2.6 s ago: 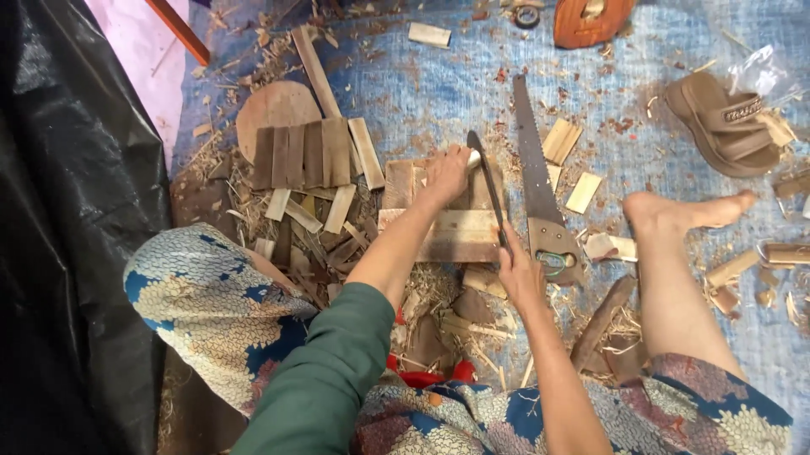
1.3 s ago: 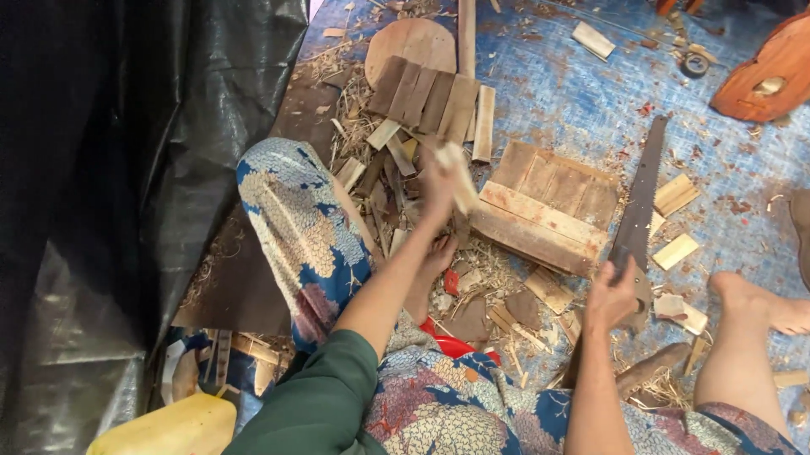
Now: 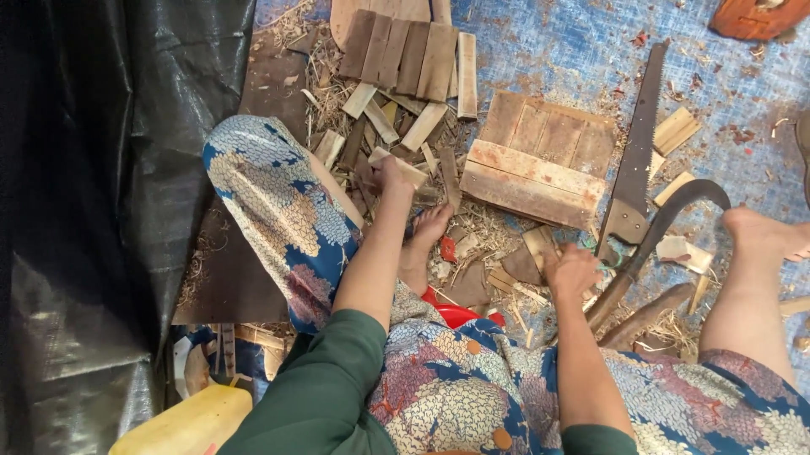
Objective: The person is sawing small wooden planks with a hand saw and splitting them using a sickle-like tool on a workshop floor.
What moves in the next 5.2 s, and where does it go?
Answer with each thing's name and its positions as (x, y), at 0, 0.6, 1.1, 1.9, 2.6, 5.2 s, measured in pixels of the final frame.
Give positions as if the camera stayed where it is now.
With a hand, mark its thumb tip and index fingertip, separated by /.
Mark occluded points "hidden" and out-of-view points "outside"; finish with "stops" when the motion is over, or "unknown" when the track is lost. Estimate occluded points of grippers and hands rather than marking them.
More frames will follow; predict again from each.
short pale wood piece: (397, 168) (512, 162) (556, 171) (545, 176) (543, 179) (572, 189)
dark slatted wooden panel: (399, 54) (399, 54) (399, 54) (391, 50) (369, 20) (335, 77)
small flat wood slat: (328, 149) (328, 149) (328, 149) (328, 149) (328, 149) (410, 144)
left hand: (388, 155)/(388, 159) (524, 164)/(508, 158) (457, 147)/(458, 148) (402, 82)/(392, 99) (366, 35)/(359, 34) (393, 138)/(390, 132)
right hand: (548, 253)/(566, 250) (489, 189)/(539, 142) (537, 172)/(578, 151) (532, 175)/(562, 158) (531, 177)/(559, 166) (727, 209)/(748, 214)

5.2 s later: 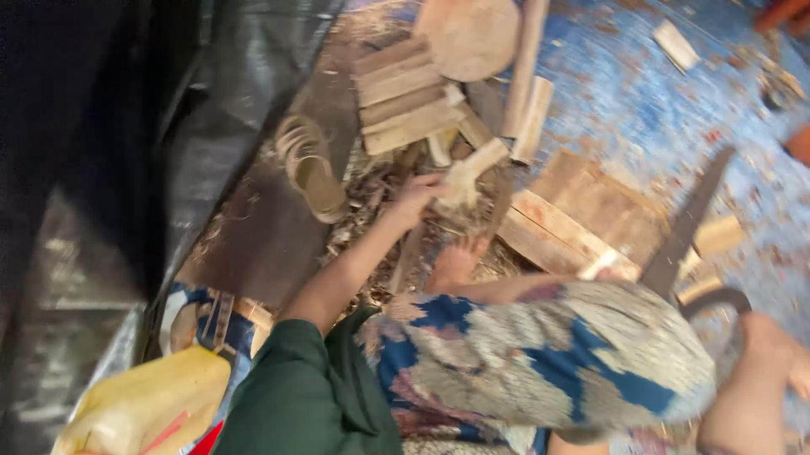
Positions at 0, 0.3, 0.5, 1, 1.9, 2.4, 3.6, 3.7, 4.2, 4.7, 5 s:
short pale wood piece: (597, 265) (631, 261) (655, 275) (599, 274) (598, 262) (651, 307) (664, 428) (678, 414) (568, 330) (584, 301) (558, 313)
long pale wood piece: (532, 120) (532, 120) (532, 120) (532, 120) (533, 163) (494, 69) (580, 233) (575, 230) (564, 208) stops
small flat wood slat: (458, 187) (612, 236) (637, 250) (489, 182) (447, 240) stops
left hand: (447, 181)/(443, 171) (599, 234)/(606, 215) (633, 253)/(642, 235) (495, 190)/(491, 172) (506, 179)/(503, 170) (480, 100)/(482, 93) (559, 240)/(549, 224) (547, 241)/(539, 226) (493, 223)/(491, 218) (412, 159)/(412, 151) (307, 146)/(310, 136)
right hand: (747, 334)/(765, 345) (641, 264)/(651, 255) (677, 275)/(689, 268) (619, 272)/(625, 264) (615, 260)/(618, 257) (674, 313)/(672, 311) (642, 410)/(667, 438) (653, 401)/(686, 425) (586, 306)/(580, 305) (612, 286)/(606, 279) (581, 293)/(577, 287)

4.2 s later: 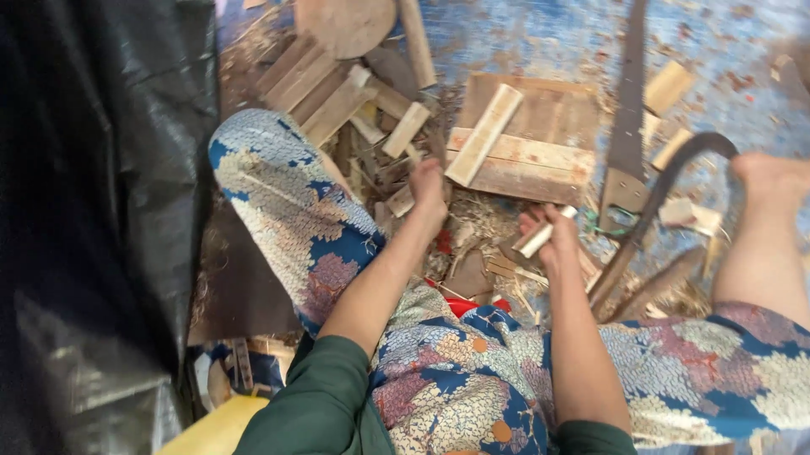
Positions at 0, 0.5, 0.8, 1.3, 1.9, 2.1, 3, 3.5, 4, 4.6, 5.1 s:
short pale wood piece: (545, 233) (543, 198) (524, 220) (529, 223) (523, 233) (522, 233) (517, 234) (540, 210) (613, 189) (527, 174) (504, 167)
long pale wood piece: (485, 134) (485, 134) (485, 134) (485, 134) (485, 134) (485, 134) (485, 134) (461, 101) (462, 119) (525, 132) (513, 123)
left hand: (431, 161)/(430, 157) (302, 130)/(303, 123) (140, 150)/(141, 140) (196, 230)/(199, 219) (349, 261)/(340, 247) (350, 251)/(351, 242) (284, 59)/(268, 49) (476, 129)/(455, 103) (458, 133)/(464, 141) (508, 170)/(513, 161) (489, 164)/(497, 161)
right hand: (552, 203)/(549, 204) (560, 172)/(557, 169) (535, 191)/(533, 188) (538, 189)/(535, 190) (525, 183)/(526, 188) (517, 186)/(518, 191) (521, 203)/(518, 205) (544, 200)/(544, 203) (630, 187)/(604, 190) (531, 165)/(535, 156) (579, 179)/(573, 171)

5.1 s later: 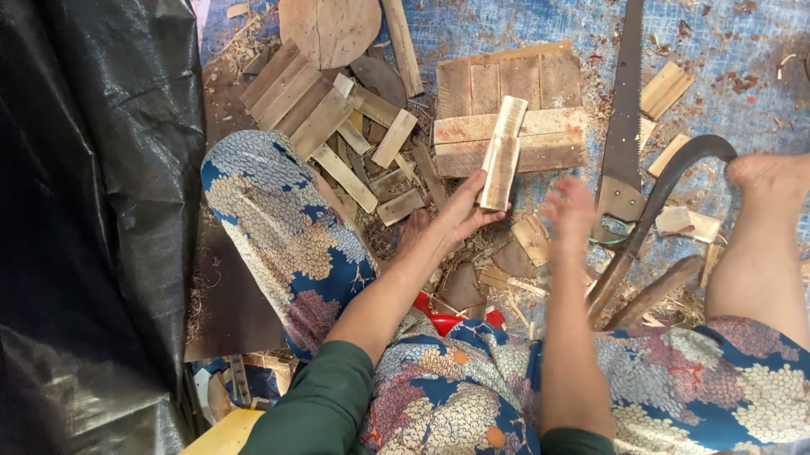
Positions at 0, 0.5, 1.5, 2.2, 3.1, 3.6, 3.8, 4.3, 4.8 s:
short pale wood piece: (500, 173) (515, 176) (557, 161) (571, 163) (554, 163) (541, 165) (541, 168) (548, 169) (548, 169)
long pale wood piece: (508, 129) (532, 130) (562, 121) (577, 119) (569, 117) (584, 146) (591, 152) (596, 155) (586, 150)
left hand: (485, 170)/(493, 167) (521, 188)/(515, 164) (513, 146)/(533, 148) (524, 156)/(539, 151) (524, 146)/(537, 150) (526, 162)/(541, 143) (522, 164)/(541, 151) (526, 164)/(543, 158) (525, 152)/(539, 176)
right hand: (575, 184)/(569, 176) (593, 198)/(592, 185) (570, 139)/(572, 125) (594, 149)/(592, 135) (572, 141)/(571, 137) (538, 174)/(575, 110) (544, 179)/(577, 126) (555, 172)/(581, 131) (567, 144)/(561, 132)

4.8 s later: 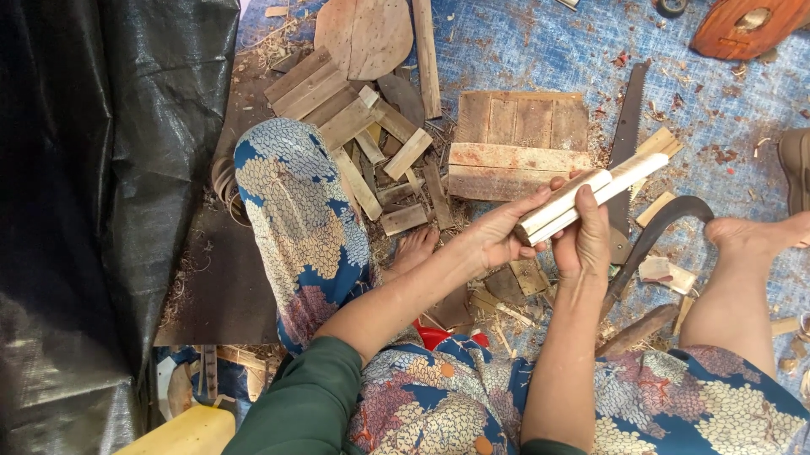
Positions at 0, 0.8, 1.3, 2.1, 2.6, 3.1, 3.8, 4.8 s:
short pale wood piece: (564, 206) (576, 212) (601, 238) (587, 212) (536, 208) (539, 207) (538, 210) (575, 204)
long pale wood piece: (605, 193) (608, 175) (618, 202) (627, 185) (595, 186) (598, 182) (598, 187) (600, 192)
left hand: (548, 187)/(554, 211) (561, 213)/(563, 185) (566, 227)/(583, 246) (502, 163)/(547, 176) (486, 156)/(543, 147) (487, 156)/(545, 147) (492, 153)/(549, 143) (558, 197)/(552, 184)
right hand: (586, 185)/(578, 175) (591, 194)/(596, 169) (637, 234)/(620, 189) (618, 199)/(626, 171) (523, 210)/(568, 169) (528, 207)/(570, 169) (524, 212)/(569, 170) (561, 195)/(580, 182)

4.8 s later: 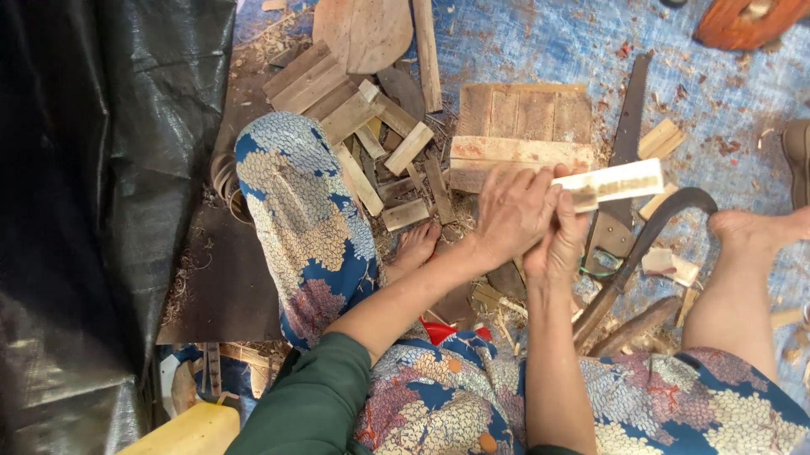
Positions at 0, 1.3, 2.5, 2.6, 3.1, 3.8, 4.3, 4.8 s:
short pale wood piece: (576, 197) (389, 122) (459, 145) (473, 151) (489, 162) (500, 179) (506, 184) (502, 188)
long pale wood piece: (601, 185) (381, 88) (479, 134) (491, 144) (501, 149) (502, 149) (480, 152) (471, 154)
small piece of sandpaper: (657, 262) (657, 262) (668, 253) (667, 255) (726, 248) (589, 288) (508, 287) (473, 211)
left hand: (558, 191)/(552, 177) (376, 113)/(395, 104) (449, 131)/(452, 152) (466, 133)/(456, 154) (492, 164)/(484, 142) (506, 181)/(507, 157) (506, 195)/(515, 168) (503, 204)/(514, 170)
right hand: (561, 188)/(581, 174) (607, 287)/(642, 281) (724, 213)/(727, 223) (723, 222)/(732, 231) (738, 264)/(743, 263) (657, 252)/(672, 253) (600, 232)/(616, 240) (552, 177)/(564, 174)

